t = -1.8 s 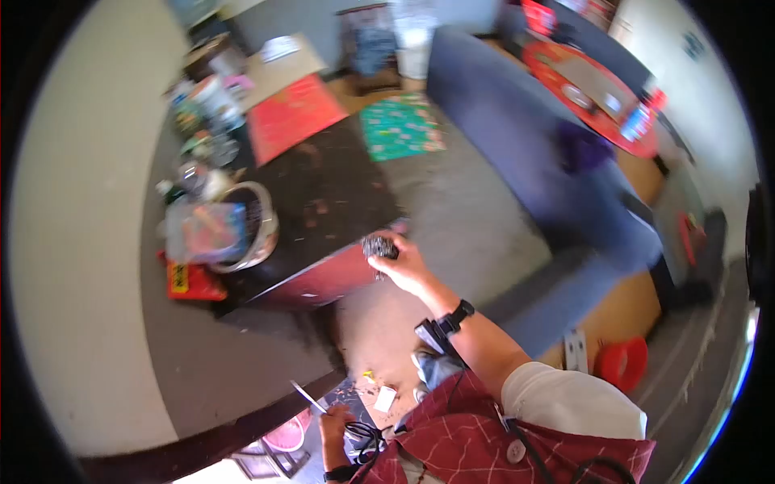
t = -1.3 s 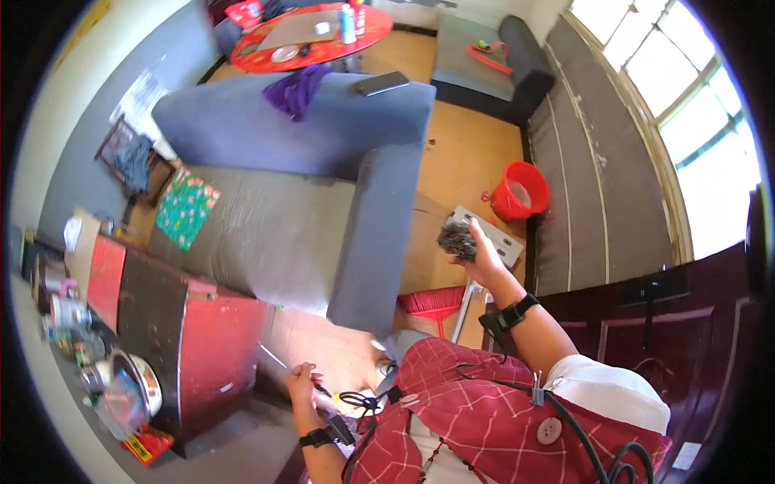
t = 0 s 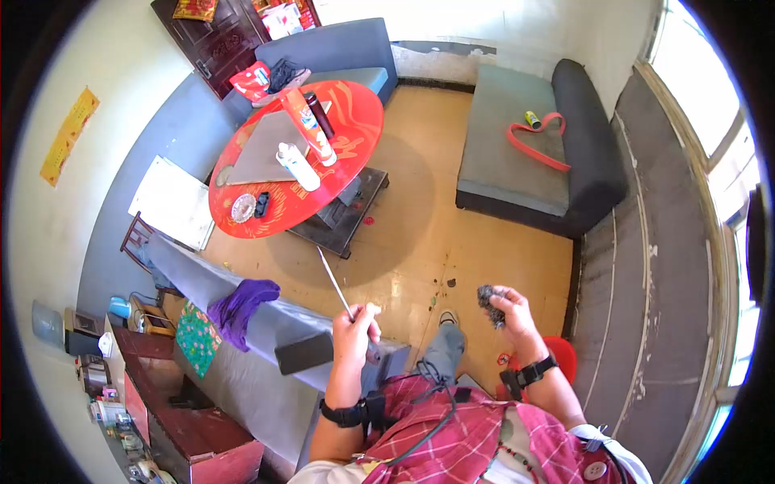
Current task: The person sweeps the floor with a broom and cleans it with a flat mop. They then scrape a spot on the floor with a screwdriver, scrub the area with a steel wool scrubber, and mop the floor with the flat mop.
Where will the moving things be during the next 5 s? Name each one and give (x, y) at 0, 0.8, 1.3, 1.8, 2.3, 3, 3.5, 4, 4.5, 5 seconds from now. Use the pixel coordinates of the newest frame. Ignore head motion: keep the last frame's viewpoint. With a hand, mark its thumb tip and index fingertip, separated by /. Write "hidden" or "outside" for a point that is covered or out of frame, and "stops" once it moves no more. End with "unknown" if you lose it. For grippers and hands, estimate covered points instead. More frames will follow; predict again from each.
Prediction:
steel wool scrubber: (490, 304) (448, 152) (426, 165) (421, 177) (414, 173) (407, 169) (411, 157) (412, 174) (416, 174) (408, 215)
long screwdriver with dark handle: (348, 310) (369, 165) (360, 166) hidden hidden hidden hidden hidden (354, 165) (361, 163)
left hand: (372, 305)/(378, 314) (370, 165)/(364, 166) (356, 164)/(354, 167) (353, 164)/(358, 173) (353, 166)/(355, 174) (354, 170)/(353, 178) (353, 171)/(350, 179) (347, 175)/(343, 184) (354, 165)/(349, 170) (360, 161)/(356, 162)
right hand: (493, 295)/(492, 287) (444, 148)/(445, 147) (423, 165)/(424, 162) (424, 176)/(423, 174) (416, 172)/(417, 173) (409, 170)/(410, 172) (410, 162)/(414, 163) (414, 175)/(413, 176) (416, 173)/(416, 174) (409, 212)/(411, 213)

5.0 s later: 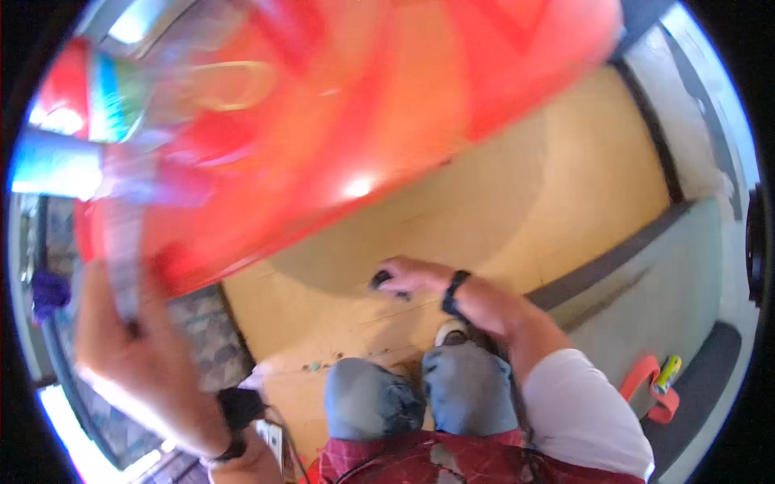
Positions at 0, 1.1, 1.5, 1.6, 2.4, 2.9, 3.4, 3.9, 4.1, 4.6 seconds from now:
steel wool scrubber: (384, 281) outside outside outside (82, 433) (49, 370) (43, 299) (36, 306) stops
long screwdriver with dark handle: (126, 284) hidden hidden hidden hidden hidden (40, 311) (37, 325) (47, 348) (63, 376)
right hand: (387, 285)/(392, 284) outside/(181, 482) outside outside unknown

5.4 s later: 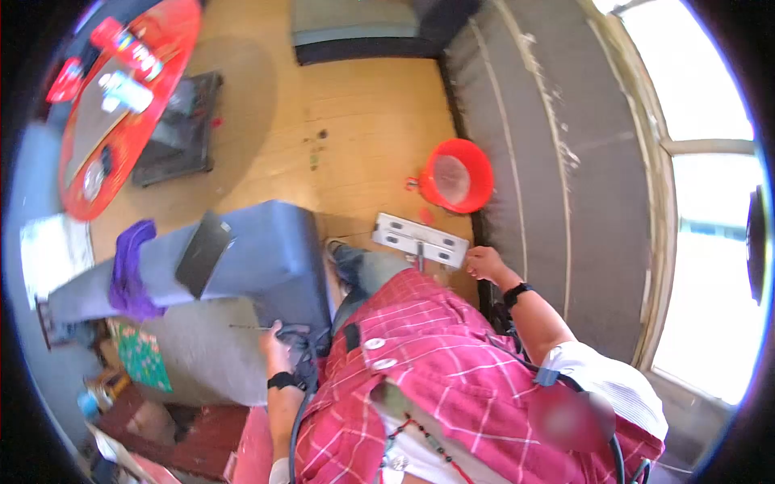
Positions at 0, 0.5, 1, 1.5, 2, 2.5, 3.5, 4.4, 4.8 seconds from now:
long screwdriver with dark handle: (271, 329) (290, 316) (286, 324) (286, 324) (286, 324) (286, 324) hidden hidden hidden
white flat mop: (420, 257) (420, 257) (420, 257) (412, 243) (411, 230) (510, 203) outside hidden outside
left hand: (277, 321)/(284, 324) (276, 310)/(285, 319) (269, 354)/(283, 365) (260, 397)/(271, 403) (276, 371)/(285, 375) (284, 369)/(288, 377) (436, 12)/(421, 7) outside outside
right hand: (469, 260)/(465, 258) (492, 324)/(489, 325) (440, 312)/(443, 312) (415, 291)/(427, 289) (416, 270)/(421, 272) (457, 225)/(466, 228) outside (392, 13)/(397, 13) outside

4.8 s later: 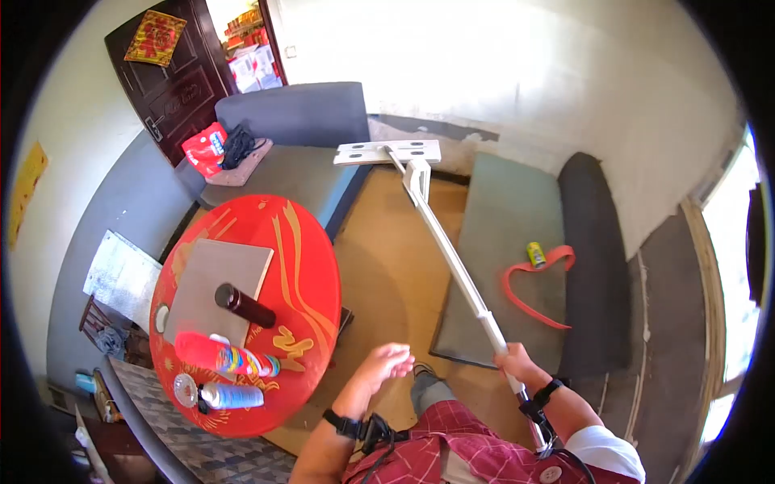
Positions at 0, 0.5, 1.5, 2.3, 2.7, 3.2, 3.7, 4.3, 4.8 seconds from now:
white flat mop: (419, 197) (414, 190) (382, 208) (391, 305) (389, 309) (372, 224) (359, 202) (377, 254) (405, 342)
left hand: (405, 351)/(410, 348) (413, 302)/(412, 308) (382, 370)/(371, 356) outside outside (428, 417)/(408, 418) (413, 299)/(405, 309) (465, 434)/(453, 438) outside
right hand: (495, 358)/(498, 360) (436, 250)/(440, 253) (364, 288)/(367, 293) (404, 410)/(409, 409) (396, 420)/(402, 419) (379, 309)/(383, 310) (379, 252)/(382, 254) (403, 356)/(407, 354) (442, 454)/(454, 449)

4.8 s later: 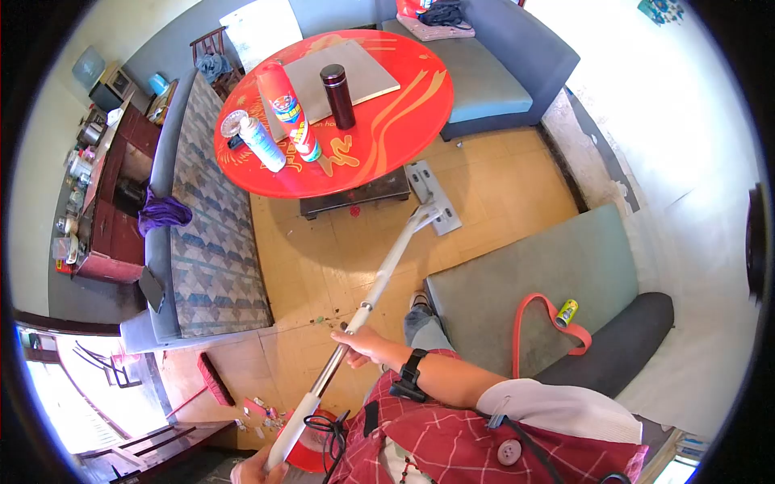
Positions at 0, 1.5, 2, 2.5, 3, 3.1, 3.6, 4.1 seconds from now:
white flat mop: (418, 220) (475, 139) (449, 190) (446, 210) (490, 128) (492, 122) (496, 132) (498, 144)
left hand: (285, 462)/(274, 441) (376, 307)/(370, 306) (328, 425)/(327, 415) (305, 452)/(300, 441) (424, 275)/(414, 273) (437, 264)/(427, 261) (455, 247)/(446, 240) (447, 274)/(439, 271)
right hand: (335, 333)/(347, 344) (422, 219)/(425, 223) (395, 278)/(397, 282) (377, 305)/(382, 309) (440, 212)/(441, 213) (453, 202)/(455, 204) (477, 193)/(479, 196) (473, 219)/(475, 221)

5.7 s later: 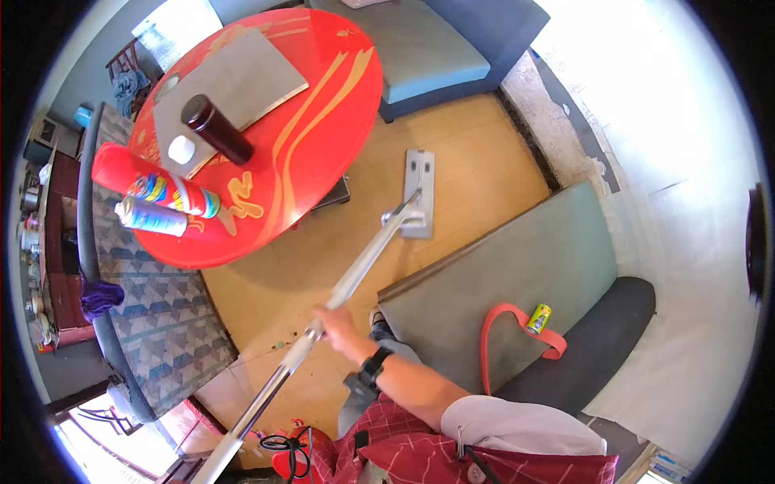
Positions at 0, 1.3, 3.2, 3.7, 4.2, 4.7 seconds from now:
white flat mop: (401, 218) (500, 246) hidden hidden (228, 475) (249, 431)
left hand: (202, 477)/(196, 474) (295, 393)/(306, 373) unknown
right hand: (324, 295)/(328, 299) (470, 221)/(464, 222) unknown

